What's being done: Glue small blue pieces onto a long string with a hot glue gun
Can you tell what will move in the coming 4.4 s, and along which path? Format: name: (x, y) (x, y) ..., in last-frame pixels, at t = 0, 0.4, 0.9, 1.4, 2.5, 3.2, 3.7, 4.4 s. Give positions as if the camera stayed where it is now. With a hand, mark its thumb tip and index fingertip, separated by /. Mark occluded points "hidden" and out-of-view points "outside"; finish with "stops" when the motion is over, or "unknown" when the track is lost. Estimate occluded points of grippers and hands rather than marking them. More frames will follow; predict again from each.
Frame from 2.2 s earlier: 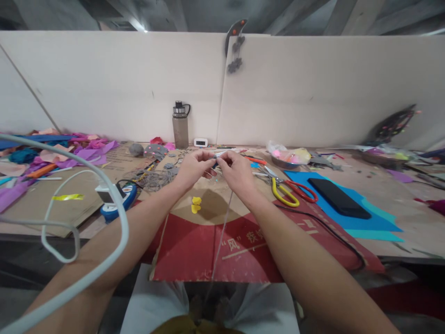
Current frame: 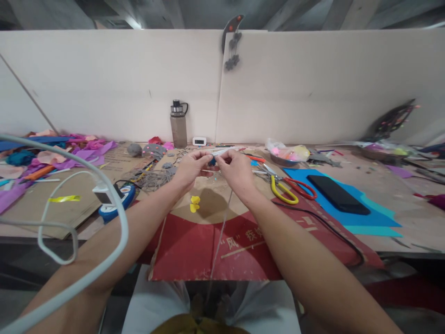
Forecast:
left hand: (214, 156)/(212, 157) (215, 156)/(212, 156) (217, 158)/(215, 158) (215, 158)/(213, 161) (216, 161)/(214, 160) (217, 162)/(216, 162) (219, 161)/(220, 163) (213, 158)/(211, 161)

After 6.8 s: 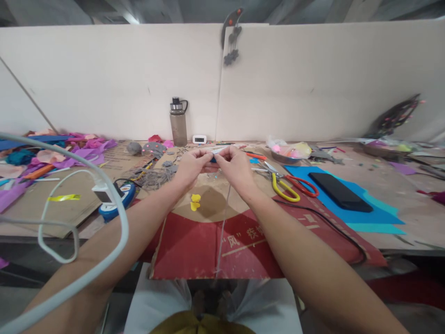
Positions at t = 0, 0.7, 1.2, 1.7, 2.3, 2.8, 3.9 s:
small blue piece: (213, 159) (213, 157) (213, 157) (215, 156) (214, 157) (204, 153) (213, 154)
long grey string: (223, 225) (222, 224) (223, 225) (223, 223) (220, 222) (215, 220) (221, 222)
left hand: (215, 154)/(211, 156) (215, 153)/(213, 155) (214, 151)/(211, 156) (213, 150)/(214, 153) (216, 153)/(213, 154) (205, 148)/(203, 153) (215, 149)/(212, 153)

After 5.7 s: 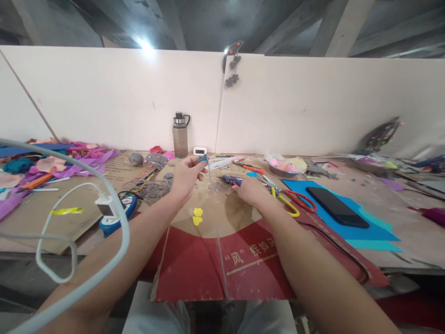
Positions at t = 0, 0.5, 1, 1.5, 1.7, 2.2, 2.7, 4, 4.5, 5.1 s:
long grey string: (218, 234) (218, 233) (215, 233) (215, 234) (215, 234) (215, 235) (216, 234) (216, 235) (215, 236) (232, 233)
blue hot glue gun: (235, 182) (238, 167) (234, 163) (227, 156) (227, 156) (227, 156) (227, 156) (236, 155) (233, 183) hidden
left hand: (210, 161)/(204, 163) (206, 161)/(201, 164) (200, 161)/(197, 163) (200, 162)/(197, 163) (201, 162)/(198, 163) (201, 162)/(198, 163) (202, 162)/(198, 163) (203, 163)/(198, 164) (206, 164)/(202, 164) (209, 168)/(203, 170)
right hand: (236, 186)/(240, 188) (238, 177)/(237, 176) unknown

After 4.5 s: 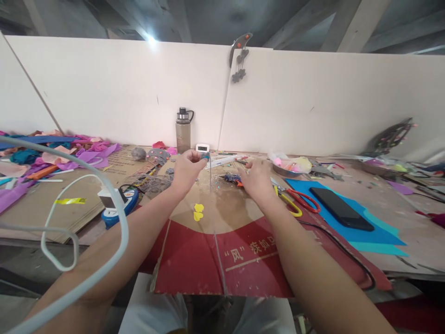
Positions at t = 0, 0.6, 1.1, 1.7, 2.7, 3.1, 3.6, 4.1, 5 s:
small blue piece: (205, 157) (210, 162) (211, 161) (210, 161) (215, 164) stops
long grey string: (215, 232) (232, 229) (234, 229) (236, 229) (235, 231) stops
left hand: (208, 159)/(204, 160) (211, 164)/(205, 165) (214, 165)/(209, 162) (213, 165)/(210, 163) (218, 166)/(219, 166) (219, 164)/(221, 164) (214, 162)/(215, 165) stops
right hand: (238, 169)/(244, 169) (224, 163)/(223, 166) (220, 153)/(221, 165) (222, 156)/(221, 161) (221, 154)/(224, 166) (220, 156)/(224, 168) (218, 158)/(218, 168) (218, 162)/(218, 161) (219, 163)/(219, 163)

